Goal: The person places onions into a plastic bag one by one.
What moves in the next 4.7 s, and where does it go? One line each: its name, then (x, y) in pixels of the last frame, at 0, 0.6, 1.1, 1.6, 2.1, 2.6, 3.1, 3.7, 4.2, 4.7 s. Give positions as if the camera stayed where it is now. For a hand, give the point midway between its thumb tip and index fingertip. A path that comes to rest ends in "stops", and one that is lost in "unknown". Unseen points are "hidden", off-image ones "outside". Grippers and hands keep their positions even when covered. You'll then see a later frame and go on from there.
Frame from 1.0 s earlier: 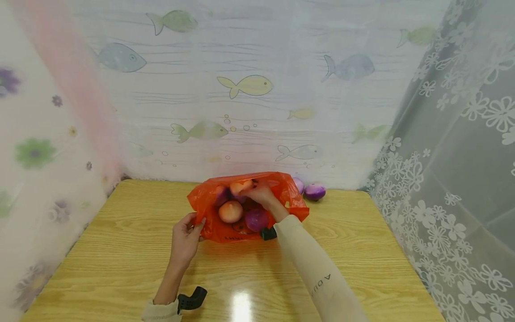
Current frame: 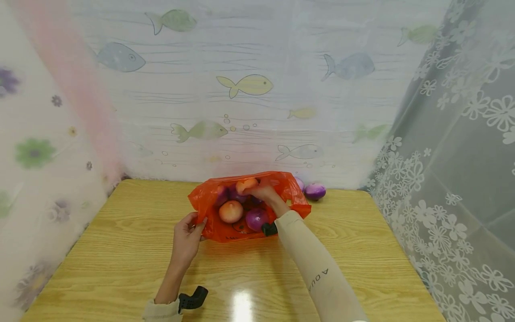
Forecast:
yellow-orange onion: (246, 186) (251, 202) stops
right hand: (244, 181) (245, 188) (243, 188) (243, 192) (272, 181) (305, 183) (318, 194) (326, 196) (322, 191) (316, 190)

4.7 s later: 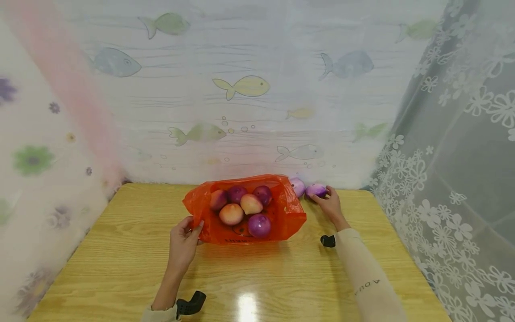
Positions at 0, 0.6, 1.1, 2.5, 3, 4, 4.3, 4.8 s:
purple and white onion: (316, 191) (316, 192) (316, 192) (315, 201) (308, 207) (242, 220) (234, 212) (230, 199)
right hand: (317, 190) (317, 190) (317, 190) (317, 200) (310, 207) (243, 216) (236, 208) (228, 196)

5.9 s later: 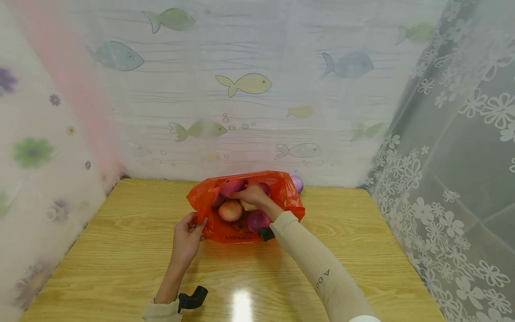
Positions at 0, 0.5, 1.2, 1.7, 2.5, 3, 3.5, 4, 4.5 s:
right hand: (229, 189) (232, 187) (235, 191) (250, 186) (304, 182) (308, 195) (307, 195) (300, 190) (297, 186)

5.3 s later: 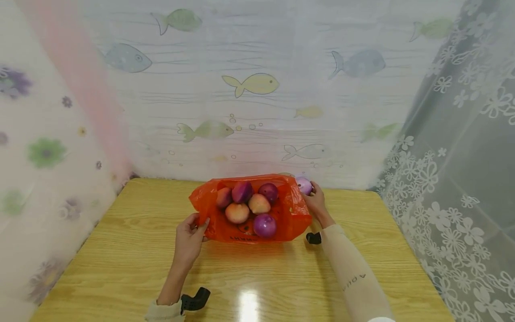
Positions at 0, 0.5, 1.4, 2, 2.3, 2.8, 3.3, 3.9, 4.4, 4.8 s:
pale lilac onion: (303, 186) (306, 190) (314, 195) (320, 200) (315, 205) (289, 219) (261, 227) (239, 215) (229, 206) (230, 197)
right hand: (302, 187) (306, 190) (315, 195) (323, 200) (318, 203) (292, 216) (263, 223) (241, 212) (230, 202) (232, 192)

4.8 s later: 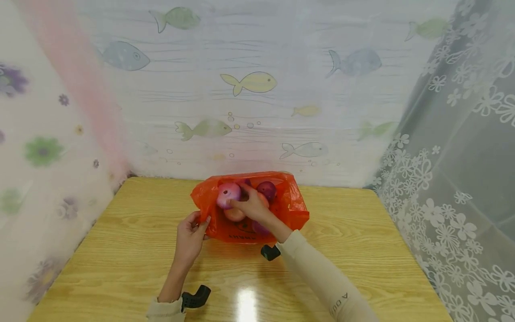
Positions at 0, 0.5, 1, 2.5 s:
pale lilac onion: (229, 195) (229, 196) (224, 208) (242, 227)

